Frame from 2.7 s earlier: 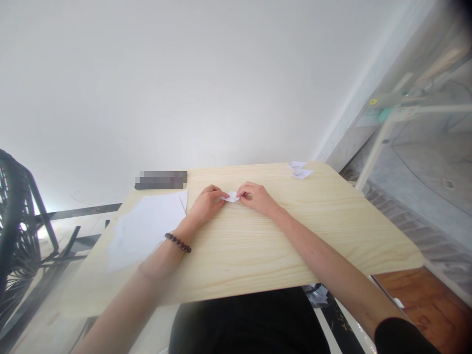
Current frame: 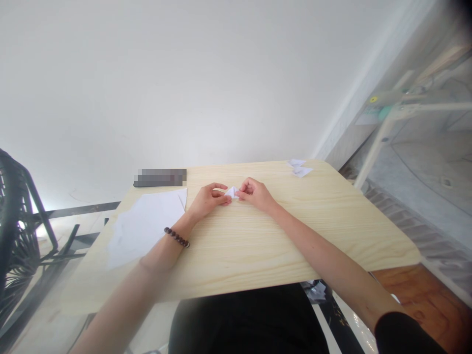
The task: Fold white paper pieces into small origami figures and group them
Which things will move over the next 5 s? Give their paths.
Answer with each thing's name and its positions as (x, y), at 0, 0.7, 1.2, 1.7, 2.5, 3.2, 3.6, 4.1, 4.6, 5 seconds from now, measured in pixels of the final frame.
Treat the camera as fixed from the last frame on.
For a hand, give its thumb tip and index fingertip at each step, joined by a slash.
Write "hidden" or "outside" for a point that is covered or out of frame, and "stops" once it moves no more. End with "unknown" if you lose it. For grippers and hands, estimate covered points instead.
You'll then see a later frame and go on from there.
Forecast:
left hand: (231, 197)/(228, 191) (231, 197)/(231, 195) (231, 194)/(232, 195) (230, 192)/(230, 197) (230, 193)/(231, 193) (230, 194)/(232, 193) (230, 194)/(233, 194) (230, 195)/(232, 196) (231, 199)/(231, 202) (232, 196)/(232, 202)
right hand: (238, 194)/(244, 192) (236, 196)/(240, 202) (237, 196)/(240, 204) (236, 199)/(241, 206) (239, 190)/(241, 198) (239, 190)/(241, 198) (239, 190)/(242, 198) (239, 191)/(242, 199) (237, 195)/(241, 203) (239, 191)/(242, 198)

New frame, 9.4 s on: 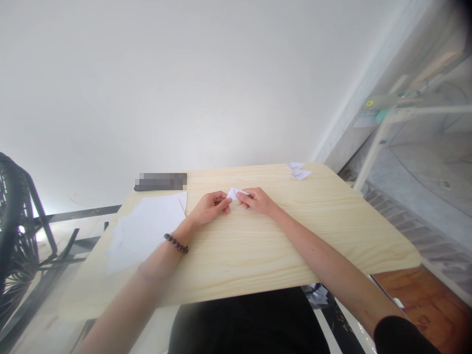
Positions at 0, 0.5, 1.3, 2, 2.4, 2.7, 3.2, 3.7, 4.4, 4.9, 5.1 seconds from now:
left hand: (232, 200)/(232, 206) (232, 200)/(231, 209) (232, 200)/(231, 206) (231, 199)/(233, 203) (231, 199)/(234, 200) (231, 198)/(233, 203) (231, 198)/(234, 199) (231, 199)/(232, 202) (232, 199)/(233, 206) (230, 198)/(231, 190) (230, 199)/(231, 190)

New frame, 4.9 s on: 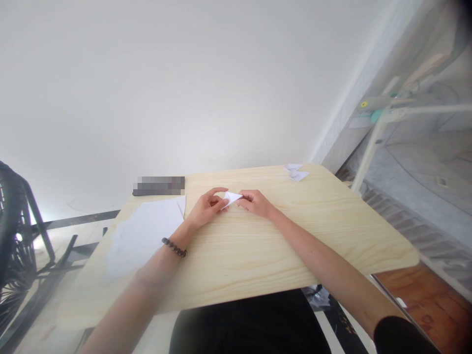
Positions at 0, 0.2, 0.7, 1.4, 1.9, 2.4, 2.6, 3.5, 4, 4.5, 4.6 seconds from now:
left hand: (228, 201)/(229, 193) (228, 202)/(230, 193) (228, 202)/(230, 199) (228, 201)/(228, 201) (228, 198)/(232, 207) (228, 199)/(233, 202) (228, 199)/(232, 200) (228, 201)/(230, 197) stops

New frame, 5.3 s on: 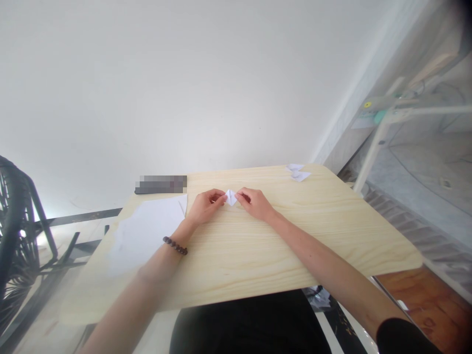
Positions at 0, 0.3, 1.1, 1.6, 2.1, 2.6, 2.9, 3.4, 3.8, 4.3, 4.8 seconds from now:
left hand: (227, 198)/(228, 197) (198, 189)/(196, 183) (171, 195)/(167, 188) (216, 193)/(219, 190) (227, 197)/(229, 197) (229, 198)/(230, 197) (230, 198)/(231, 197) (228, 196)/(227, 196) (232, 201)/(230, 197) (233, 204)/(232, 198) (233, 203)/(232, 200)

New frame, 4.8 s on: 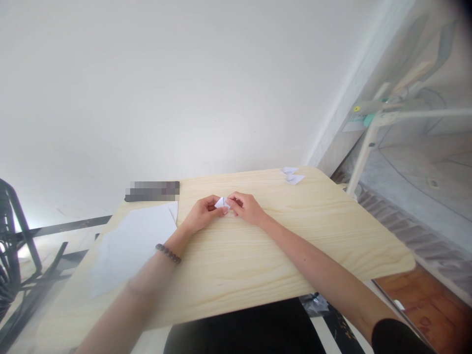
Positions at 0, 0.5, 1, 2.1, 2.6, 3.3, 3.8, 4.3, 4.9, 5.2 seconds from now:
left hand: (226, 209)/(226, 206) (222, 200)/(223, 201) (227, 212)/(226, 208) (222, 204)/(224, 205) (223, 204)/(226, 205) (220, 199)/(221, 199) (212, 195)/(215, 195) (224, 209)/(227, 202) (220, 208)/(224, 204) (221, 209)/(224, 206)
right hand: (229, 202)/(228, 206) (228, 202)/(227, 206) (228, 203)/(227, 207) (228, 205)/(227, 209) (228, 205)/(227, 207) (231, 198)/(230, 200) (236, 194)/(232, 194) (234, 196)/(231, 196) (233, 205)/(226, 201) (230, 209)/(226, 204)

